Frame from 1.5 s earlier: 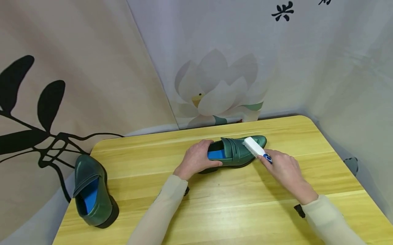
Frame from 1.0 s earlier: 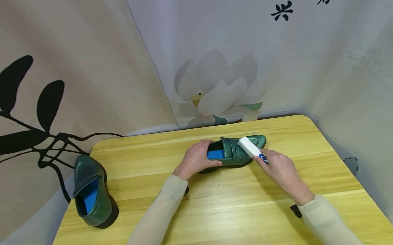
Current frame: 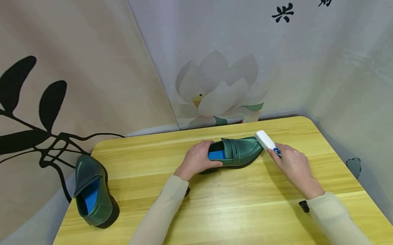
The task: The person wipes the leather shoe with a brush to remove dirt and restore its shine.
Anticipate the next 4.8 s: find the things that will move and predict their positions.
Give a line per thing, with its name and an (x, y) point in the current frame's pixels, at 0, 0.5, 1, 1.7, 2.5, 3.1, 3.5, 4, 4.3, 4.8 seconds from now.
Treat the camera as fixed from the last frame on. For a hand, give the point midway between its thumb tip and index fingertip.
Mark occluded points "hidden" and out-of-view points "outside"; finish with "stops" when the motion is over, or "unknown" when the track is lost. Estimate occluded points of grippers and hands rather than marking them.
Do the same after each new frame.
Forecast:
green leather loafer: (233, 153) (233, 153) (233, 153) (233, 153) (233, 153) (233, 152) (230, 140) stops
white shoe brush with blue handle: (269, 144) (270, 143) (258, 144) (272, 140) (275, 140) (277, 139) (279, 137) (278, 137) (265, 134) (269, 136)
left hand: (214, 153) (214, 153) (214, 153) (215, 153) (213, 152) (215, 152) (211, 143) (213, 145) stops
right hand: (266, 148) (267, 146) (257, 147) (270, 145) (274, 144) (276, 143) (277, 142) (276, 141) (262, 140) (266, 141)

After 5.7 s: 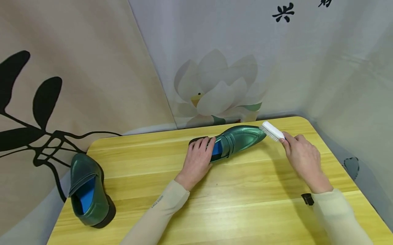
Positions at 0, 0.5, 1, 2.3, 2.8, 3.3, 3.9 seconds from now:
green leather loafer: (227, 143) (228, 145) (227, 147) (229, 147) (229, 149) (229, 153) (233, 156)
white shoe brush with blue handle: (276, 134) (276, 135) (246, 130) (264, 133) (268, 135) (268, 136) (257, 142)
left hand: (210, 151) (208, 150) (209, 152) (212, 154) (213, 160) (198, 153) (202, 156)
right hand: (278, 137) (279, 137) (250, 130) (265, 133) (271, 136) (271, 138) (260, 143)

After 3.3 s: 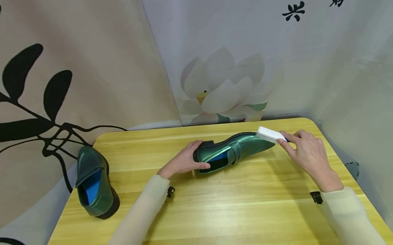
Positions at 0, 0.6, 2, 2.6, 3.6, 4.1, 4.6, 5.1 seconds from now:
green leather loafer: (233, 151) (237, 155) (238, 159) (237, 162) (237, 162) (240, 154) (241, 152) (240, 159)
white shoe brush with blue handle: (273, 136) (262, 141) (247, 147) (237, 151) (234, 153) (226, 158) (231, 158) (231, 154)
left hand: (202, 151) (206, 153) (212, 155) (211, 157) (213, 156) (213, 154) stops
right hand: (276, 138) (264, 142) (248, 147) (239, 151) (235, 153) (229, 156) (233, 158) (235, 153)

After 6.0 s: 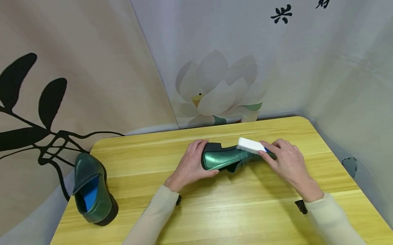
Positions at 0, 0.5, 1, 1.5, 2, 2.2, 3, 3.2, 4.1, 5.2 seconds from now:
white shoe brush with blue handle: (254, 147) (249, 149) (249, 149) (262, 145) (261, 145) (265, 145) (265, 143) (269, 142) (265, 143) (244, 154)
right hand: (255, 149) (252, 151) (252, 150) (263, 148) (262, 148) (267, 148) (267, 146) (271, 146) (269, 146) (247, 155)

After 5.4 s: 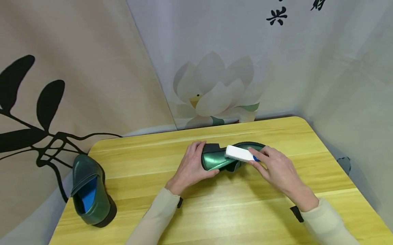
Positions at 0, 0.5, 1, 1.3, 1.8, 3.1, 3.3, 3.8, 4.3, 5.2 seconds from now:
green leather loafer: (235, 160) (234, 160) (235, 158) (235, 158) (235, 158) (234, 153) (233, 151) (230, 151) (225, 149) (219, 150)
white shoe brush with blue handle: (243, 154) (231, 153) (232, 150) (235, 148) (245, 146) (273, 141) (279, 143) (275, 140) (278, 139) (272, 141)
left hand: (208, 155) (209, 154) (211, 155) (210, 155) (209, 155) (206, 152) (205, 152) (204, 155) (201, 154) (198, 154)
right hand: (244, 157) (232, 155) (234, 150) (239, 148) (248, 147) (276, 145) (281, 147) (276, 144) (279, 143) (274, 145)

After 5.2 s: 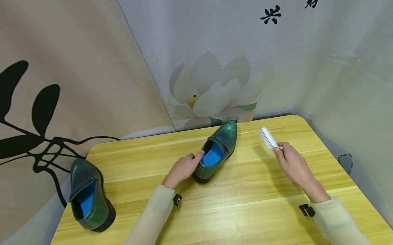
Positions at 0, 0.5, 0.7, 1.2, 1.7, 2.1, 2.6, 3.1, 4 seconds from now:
green leather loafer: (217, 150) (215, 153) (216, 153) (217, 153) (217, 152) (213, 145) (182, 143) (154, 159) (144, 165)
left hand: (196, 155) (197, 155) (201, 147) (215, 147) (214, 147) (207, 143) (174, 143) (147, 156) (137, 159)

